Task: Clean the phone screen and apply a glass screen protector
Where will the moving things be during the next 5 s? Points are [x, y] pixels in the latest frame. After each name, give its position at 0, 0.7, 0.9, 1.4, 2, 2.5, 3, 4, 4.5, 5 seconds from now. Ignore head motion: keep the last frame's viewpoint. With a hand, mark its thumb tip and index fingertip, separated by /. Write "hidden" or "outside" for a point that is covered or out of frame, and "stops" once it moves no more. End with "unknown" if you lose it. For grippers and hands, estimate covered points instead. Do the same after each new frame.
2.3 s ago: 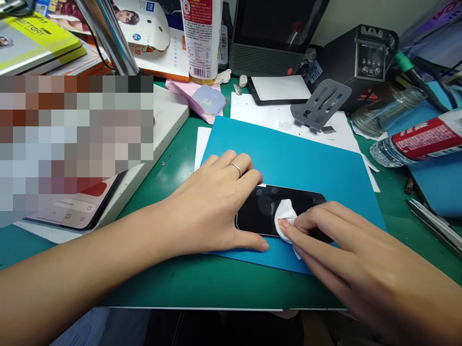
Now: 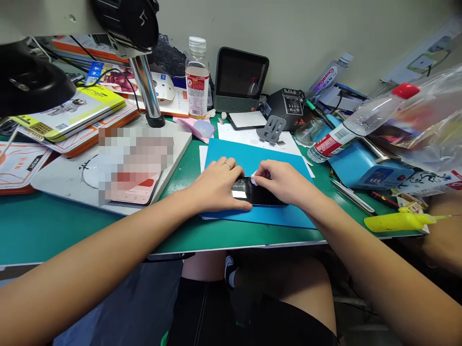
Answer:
white cleaning wipe: [254, 179] [292, 181] [293, 193] [293, 201] [284, 197] [262, 187] [250, 184] [287, 185] [262, 180] [279, 188]
left hand: [250, 207]/[241, 180] [252, 207]/[243, 179] [254, 207]/[245, 180] [253, 206]/[245, 181] [259, 181]/[246, 173] [254, 161]/[248, 167] [252, 158]/[247, 165] [256, 171]/[249, 175] [252, 172]/[249, 170] [254, 166]/[247, 168]
right hand: [254, 175]/[256, 180] [293, 180]/[295, 184] [296, 192]/[293, 195] [295, 208]/[286, 208] [267, 215]/[272, 203] [238, 218]/[250, 193] [224, 217]/[240, 190] [266, 209]/[275, 181] [228, 211]/[250, 179] [257, 219]/[267, 186]

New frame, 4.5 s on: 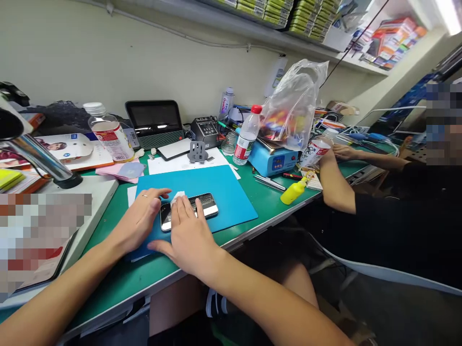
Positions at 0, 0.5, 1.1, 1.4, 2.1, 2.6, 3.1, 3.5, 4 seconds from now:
white cleaning wipe: [178, 198] [195, 199] [168, 195] [172, 204] [175, 198] [184, 195] [182, 207] [210, 201] [219, 198]
left hand: [157, 197]/[171, 193] [154, 192]/[169, 192] [149, 190]/[168, 188] [148, 190]/[168, 189] [148, 190]/[167, 189] [149, 189]/[168, 188] [160, 193]/[170, 194] [179, 228]/[177, 199] [173, 221]/[172, 195]
right hand: [147, 239]/[173, 200] [182, 234]/[191, 200] [139, 236]/[165, 197] [156, 249]/[172, 207] [150, 243]/[173, 202] [157, 233]/[180, 198] [172, 253]/[179, 215] [207, 233]/[209, 204] [212, 213]/[214, 186]

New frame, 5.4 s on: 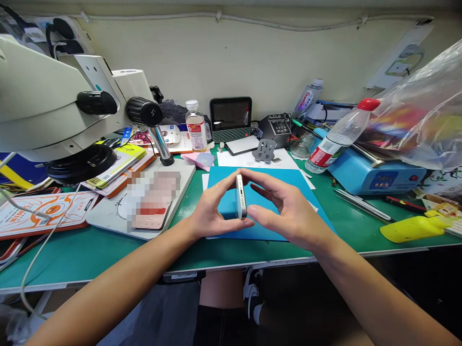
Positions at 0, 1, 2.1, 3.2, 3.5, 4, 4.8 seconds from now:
black-screen smartphone: [240, 196] [244, 199] [244, 199] [243, 202] [243, 204] [241, 201] [251, 204]
clear glass screen protector: hidden [249, 198] [251, 199] [252, 202] [250, 204] [260, 201] [266, 179]
left hand: [252, 224]/[247, 172] [253, 227]/[250, 175] [253, 228]/[250, 176] [255, 230]/[252, 179] [255, 231]/[252, 182] [252, 230]/[248, 179] [256, 221]/[244, 188]
right hand: [247, 207]/[239, 171] [254, 211]/[240, 175] [256, 211]/[240, 175] [257, 214]/[243, 177] [255, 223]/[244, 179] [265, 221]/[256, 180] [289, 177]/[283, 161]

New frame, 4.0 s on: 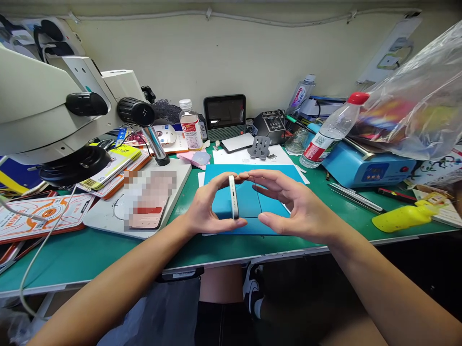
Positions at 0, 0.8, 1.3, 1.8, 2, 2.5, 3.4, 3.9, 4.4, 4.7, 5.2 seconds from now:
black-screen smartphone: [234, 197] [245, 200] [252, 207] [255, 212] [254, 211] [255, 212] [255, 212] [255, 212] [255, 212] [251, 211] [250, 214]
white cleaning wipe: hidden [299, 204] [292, 203] [262, 210] [253, 206] [238, 214] [247, 215] [237, 207] [245, 202] [244, 206] [251, 219]
clear glass screen protector: [253, 196] [260, 175] [260, 180] stops
left hand: [245, 224]/[239, 175] [249, 216]/[238, 184] [248, 221]/[237, 195] [250, 230]/[239, 200] [249, 229]/[239, 199] [220, 191]/[230, 187] [225, 187]/[233, 188] [226, 187]/[233, 189] [225, 187]/[234, 190] [229, 199]/[238, 194] [239, 224]/[242, 201]
right hand: [256, 215]/[247, 175] [282, 172]/[276, 157] [291, 201]/[286, 201] [268, 227]/[262, 214] [253, 238]/[253, 210] [238, 249]/[238, 215] [245, 255]/[249, 216] [226, 246]/[237, 208] [244, 231]/[246, 201] [240, 234]/[247, 201] [255, 238]/[251, 209]

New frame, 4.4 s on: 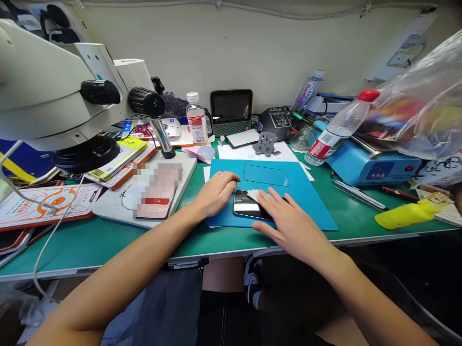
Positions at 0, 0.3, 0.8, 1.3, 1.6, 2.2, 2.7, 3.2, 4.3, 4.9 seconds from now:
white cleaning wipe: [255, 195] [254, 198] [261, 211] [276, 202] [249, 197] [281, 208] [259, 194] [263, 204] hidden [286, 204]
left hand: [233, 181]/[241, 185] [236, 193]/[245, 188] [246, 217]/[249, 195] [246, 218]/[250, 195] [245, 216]/[251, 192] [247, 219]/[251, 191] [247, 218]/[247, 185] [247, 217]/[247, 186] [237, 187]/[245, 174] [243, 193]/[248, 190]
right hand: [250, 224]/[252, 195] [247, 227]/[253, 196] [262, 231]/[258, 203] [258, 222]/[274, 195] [226, 224]/[246, 191] [262, 242]/[272, 206] [236, 216]/[254, 190] [253, 235]/[260, 200] [223, 232]/[235, 192] [273, 237]/[274, 200]

